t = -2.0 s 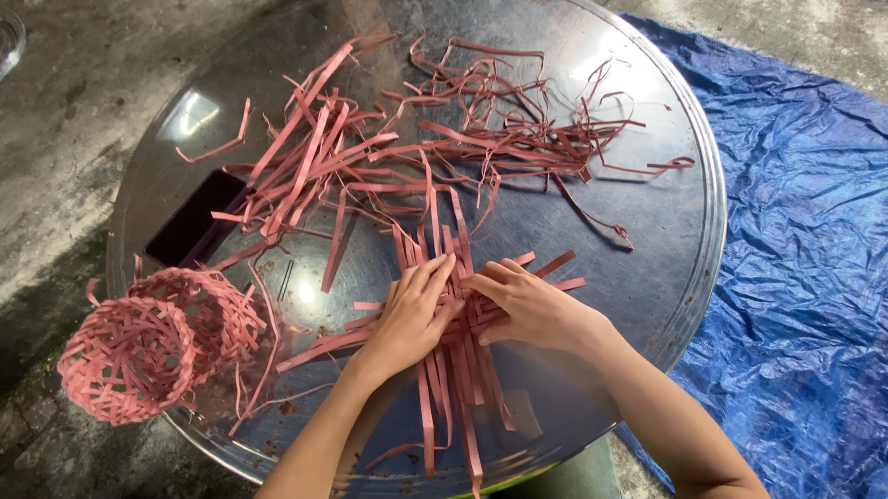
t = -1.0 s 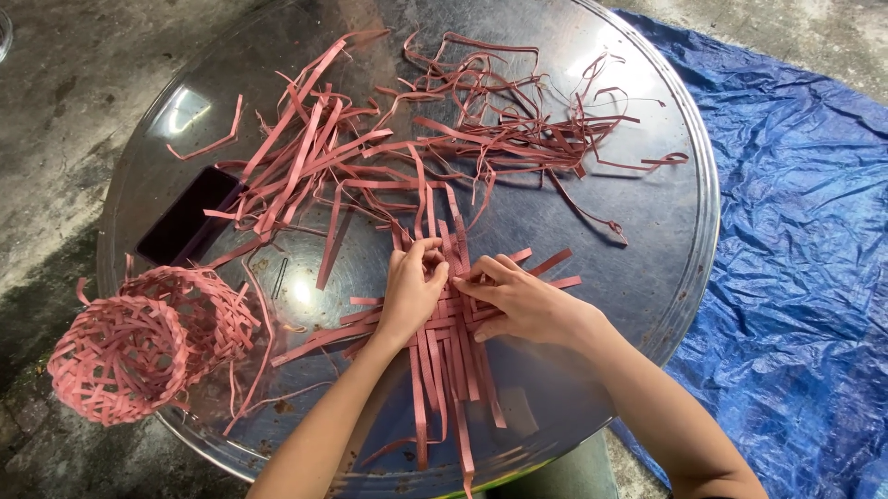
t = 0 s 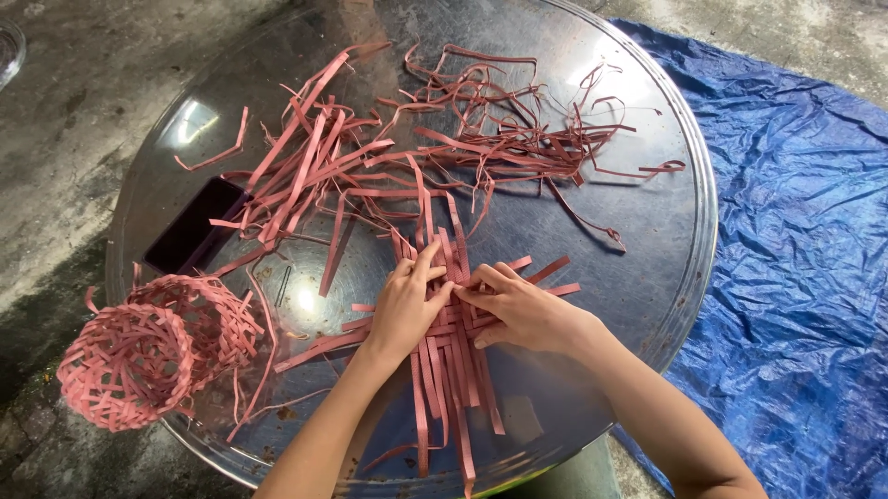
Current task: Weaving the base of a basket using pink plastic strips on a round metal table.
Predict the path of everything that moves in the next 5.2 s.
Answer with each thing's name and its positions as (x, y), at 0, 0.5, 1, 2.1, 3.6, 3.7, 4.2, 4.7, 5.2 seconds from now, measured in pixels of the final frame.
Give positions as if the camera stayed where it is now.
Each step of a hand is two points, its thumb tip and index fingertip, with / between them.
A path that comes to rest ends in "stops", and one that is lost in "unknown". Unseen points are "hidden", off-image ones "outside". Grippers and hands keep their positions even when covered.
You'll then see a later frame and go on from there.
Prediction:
left hand: (451, 286)/(442, 241) (453, 283)/(444, 246) (452, 287)/(440, 243) (461, 334)/(450, 286) (443, 338)/(440, 303) (435, 359)/(436, 311) (439, 349)/(434, 313) (434, 341)/(436, 314) (432, 349)/(433, 318)
right hand: (474, 349)/(461, 298) (475, 347)/(460, 296) (475, 349)/(460, 297) (473, 337)/(469, 292) (471, 338)/(486, 314) (470, 340)/(485, 313) (471, 342)/(483, 312) (469, 343)/(481, 312) (469, 344)/(476, 308)

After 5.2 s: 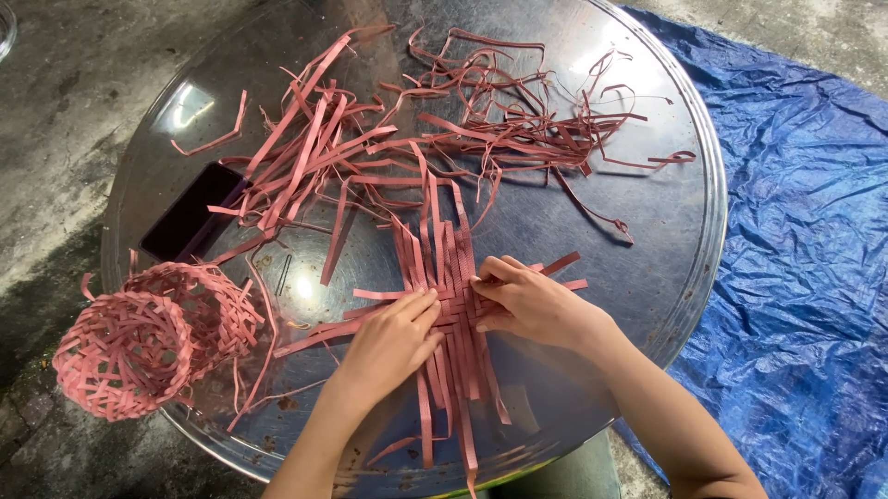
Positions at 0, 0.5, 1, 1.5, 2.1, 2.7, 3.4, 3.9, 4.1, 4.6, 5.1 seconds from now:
left hand: (437, 339)/(438, 307) (406, 344)/(435, 309) (406, 340)/(435, 311) (415, 322)/(418, 280) (435, 341)/(427, 274) (430, 338)/(420, 270) (423, 325)/(419, 279) (426, 357)/(419, 282) (422, 350)/(417, 289) (424, 357)/(419, 286) (426, 356)/(419, 285)
right hand: (475, 335)/(482, 298) (474, 329)/(487, 300) (474, 330)/(485, 301) (470, 305)/(477, 285) (457, 303)/(454, 298) (458, 305)/(451, 297) (458, 305)/(453, 297) (460, 308)/(450, 297) (455, 322)/(448, 293) stops

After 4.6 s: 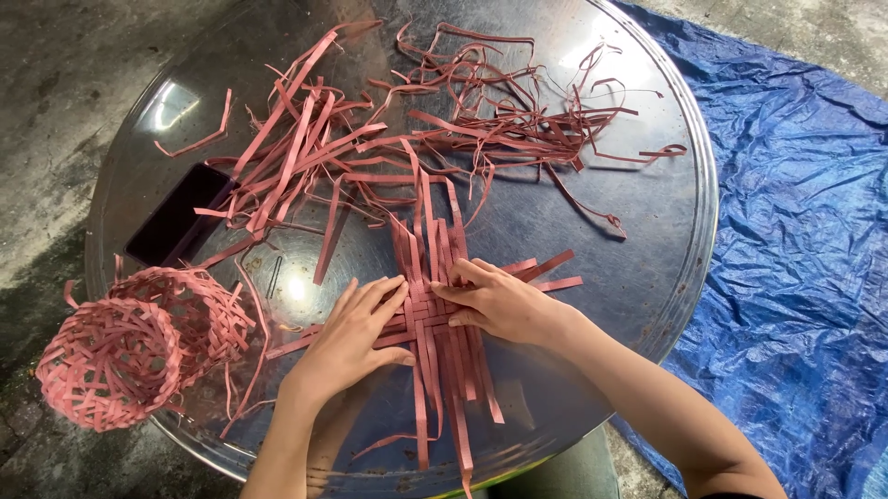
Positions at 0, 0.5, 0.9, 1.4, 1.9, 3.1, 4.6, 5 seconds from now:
left hand: (417, 359)/(411, 287) (418, 358)/(410, 286) (421, 356)/(408, 284) (449, 343)/(429, 279) (451, 341)/(431, 279) (413, 341)/(424, 298) (441, 333)/(422, 295) (429, 320)/(424, 297)
right hand: (447, 326)/(436, 294) (446, 325)/(436, 293) (466, 301)/(451, 280) (464, 341)/(460, 278) (463, 338)/(461, 279) (472, 330)/(459, 299) (474, 328)/(471, 307) (471, 319)/(462, 296)

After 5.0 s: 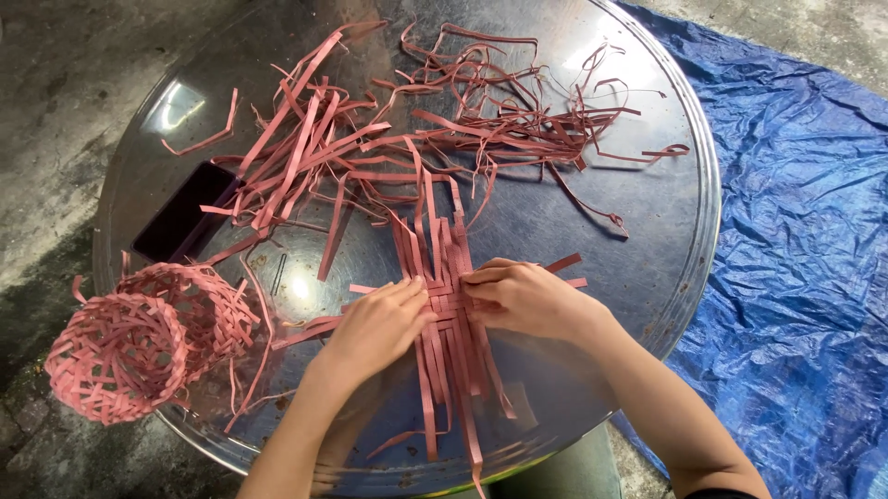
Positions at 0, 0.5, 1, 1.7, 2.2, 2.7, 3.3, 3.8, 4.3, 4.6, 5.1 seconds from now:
left hand: (431, 319)/(425, 296) (444, 338)/(427, 288) (444, 332)/(429, 291) (441, 334)/(438, 285) (439, 325)/(438, 282) (414, 332)/(409, 294) (414, 336)/(406, 297) (421, 339)/(409, 303) (439, 337)/(416, 295) stops
right hand: (472, 318)/(463, 295) (469, 316)/(470, 296) (465, 326)/(478, 303) (473, 314)/(477, 299) (468, 324)/(477, 298) (466, 326)/(479, 299) (470, 325)/(439, 287) (469, 321)/(443, 289) (454, 334)/(442, 293) (452, 327)/(445, 294) (471, 327)/(449, 304)

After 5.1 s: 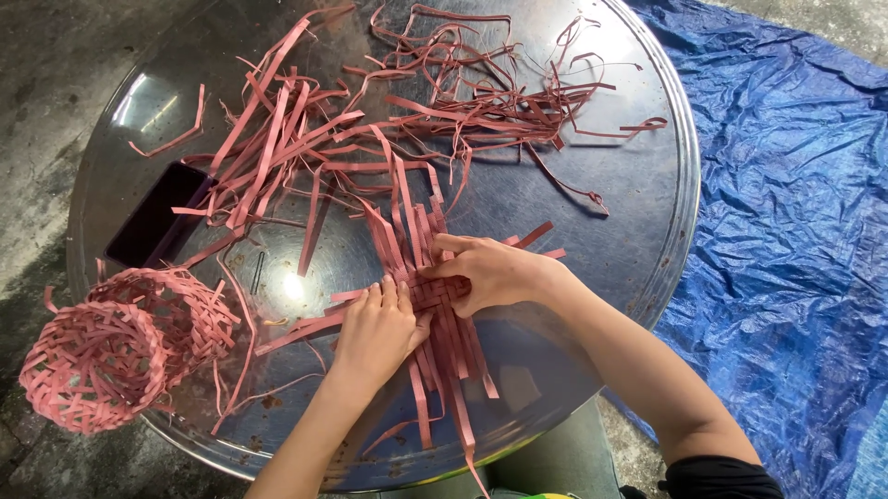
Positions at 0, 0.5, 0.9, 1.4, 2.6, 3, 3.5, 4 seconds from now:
long bent pink plastic strip: (329, 166) (329, 166) (329, 166) (336, 163) (413, 45) (501, 2) (382, 227) (364, 271)
left hand: (430, 316)/(403, 283) (422, 316)/(415, 278) (432, 324)/(420, 285) (432, 319)/(419, 283) (425, 316)/(410, 283) (424, 318)/(413, 284) (420, 301)/(411, 277) (339, 280)/(344, 260)
right hand: (458, 310)/(436, 288) (464, 308)/(426, 280) (436, 239)/(427, 231) (360, 174)/(353, 165) (418, 78)/(416, 83) (477, 66)/(476, 65) (415, 248)/(406, 250) (399, 284)/(400, 283)

